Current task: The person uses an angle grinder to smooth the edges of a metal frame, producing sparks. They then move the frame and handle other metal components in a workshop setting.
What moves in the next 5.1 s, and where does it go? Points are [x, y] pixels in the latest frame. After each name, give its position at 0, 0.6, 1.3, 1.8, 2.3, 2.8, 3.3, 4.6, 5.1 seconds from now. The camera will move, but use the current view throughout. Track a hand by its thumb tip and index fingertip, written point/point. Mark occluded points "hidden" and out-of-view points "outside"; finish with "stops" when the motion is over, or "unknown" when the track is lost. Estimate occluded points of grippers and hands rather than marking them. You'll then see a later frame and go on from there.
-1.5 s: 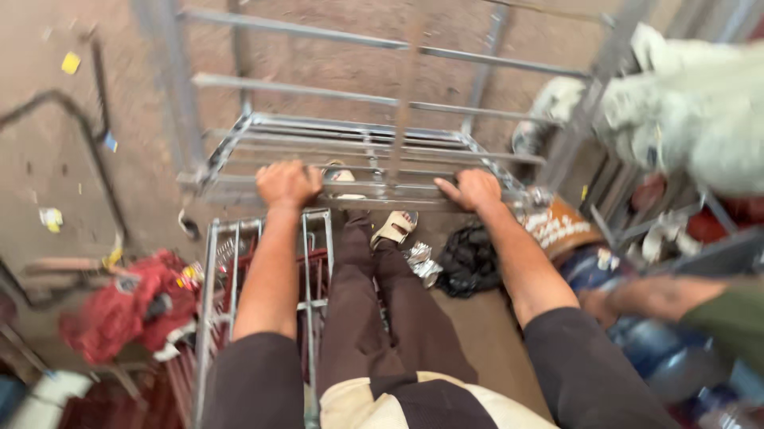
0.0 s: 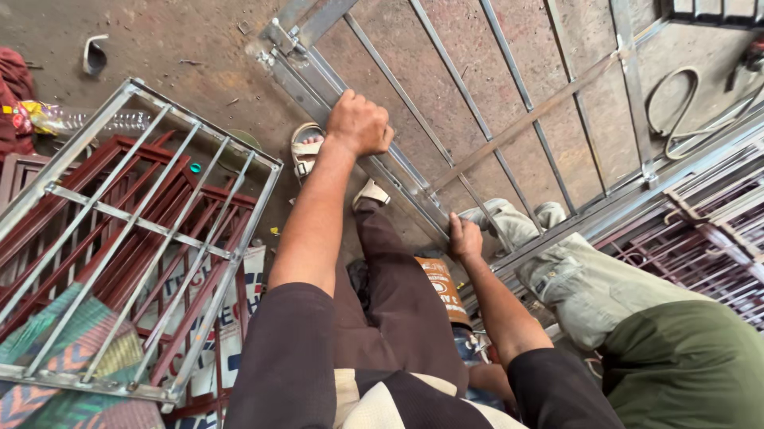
large steel cage frame: [513, 131] [508, 126] [497, 133] [483, 133] [488, 139] [492, 133] [492, 137] [452, 140] [447, 120]
left hand: [386, 126]/[374, 123] [393, 133]/[381, 128] [380, 117]/[366, 119] [373, 118]/[360, 122] [382, 117]/[369, 120] [377, 119]/[366, 120] [378, 121]/[368, 121] [347, 98]/[332, 95] [335, 87]/[315, 81]
right hand: [452, 213]/[452, 224] [469, 169]/[442, 189] [559, 90]/[583, 116] [522, 86]/[558, 84] [533, 87]/[566, 87] [534, 89]/[572, 86] [540, 95]/[578, 90] [474, 272]/[498, 273] [480, 269]/[478, 262]

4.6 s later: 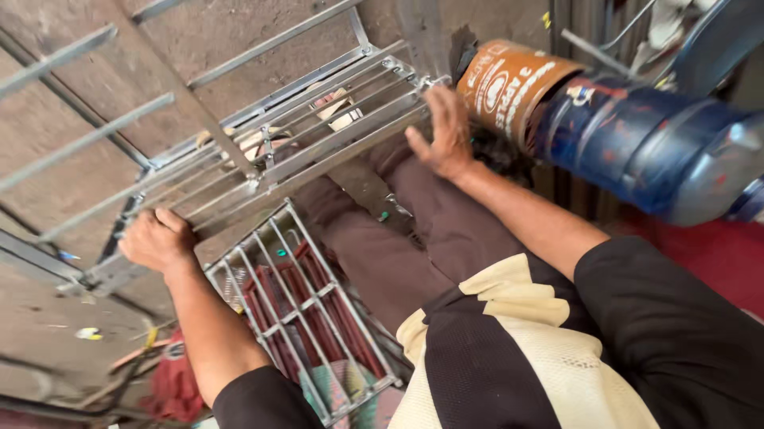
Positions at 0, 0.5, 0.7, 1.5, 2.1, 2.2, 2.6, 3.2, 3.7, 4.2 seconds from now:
large steel cage frame: [209, 117] [208, 104] [189, 90] [154, 82] [149, 77] [148, 74] [151, 104] [155, 96] [142, 98] [145, 94]
left hand: [162, 212]/[161, 221] [149, 221]/[149, 229] [148, 219]/[151, 233] [162, 217]/[161, 219] [162, 217]/[164, 222] [162, 215]/[165, 220] [160, 209]/[164, 216] [174, 195]/[181, 201] [159, 205]/[169, 211] [162, 205]/[170, 211]
right hand: [410, 125]/[429, 87] [439, 83]/[439, 71] [420, 98]/[442, 72] [416, 85]/[451, 50] [418, 82]/[449, 47] [419, 82]/[451, 47] [408, 79]/[440, 38] [337, 150]/[340, 116] [333, 141]/[347, 123] [335, 134]/[348, 118]

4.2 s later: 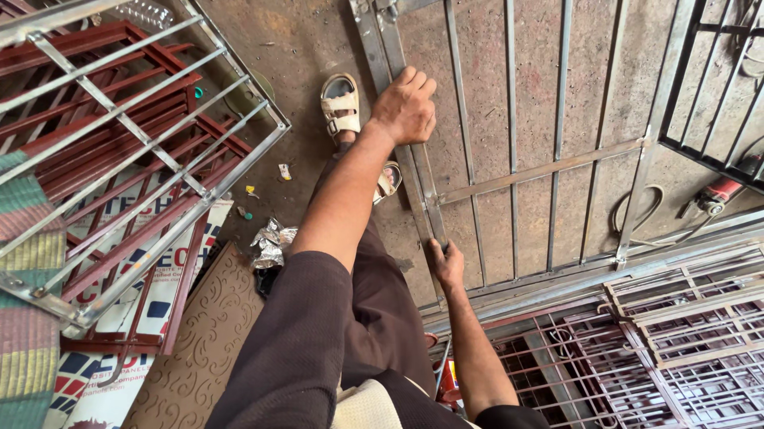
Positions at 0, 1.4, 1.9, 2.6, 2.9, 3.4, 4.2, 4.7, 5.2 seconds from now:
large steel cage frame: [537, 173] [493, 184] [499, 177] stops
small steel grille panel: [125, 125] [99, 125] [143, 89] [226, 148] [241, 205] [273, 210] [279, 255] [317, 351] outside
left hand: [433, 116]/[421, 115] outside [117, 174]/[97, 168] [276, 300]/[281, 282] [75, 199]/[137, 192] [119, 198]/[169, 189] [171, 253]/[201, 255] outside outside
right hand: [433, 240]/[438, 246] [385, 304]/[409, 294] [230, 333]/[266, 295] [170, 290]/[179, 273] [173, 321]/[188, 298] [254, 361]/[267, 337] outside outside outside

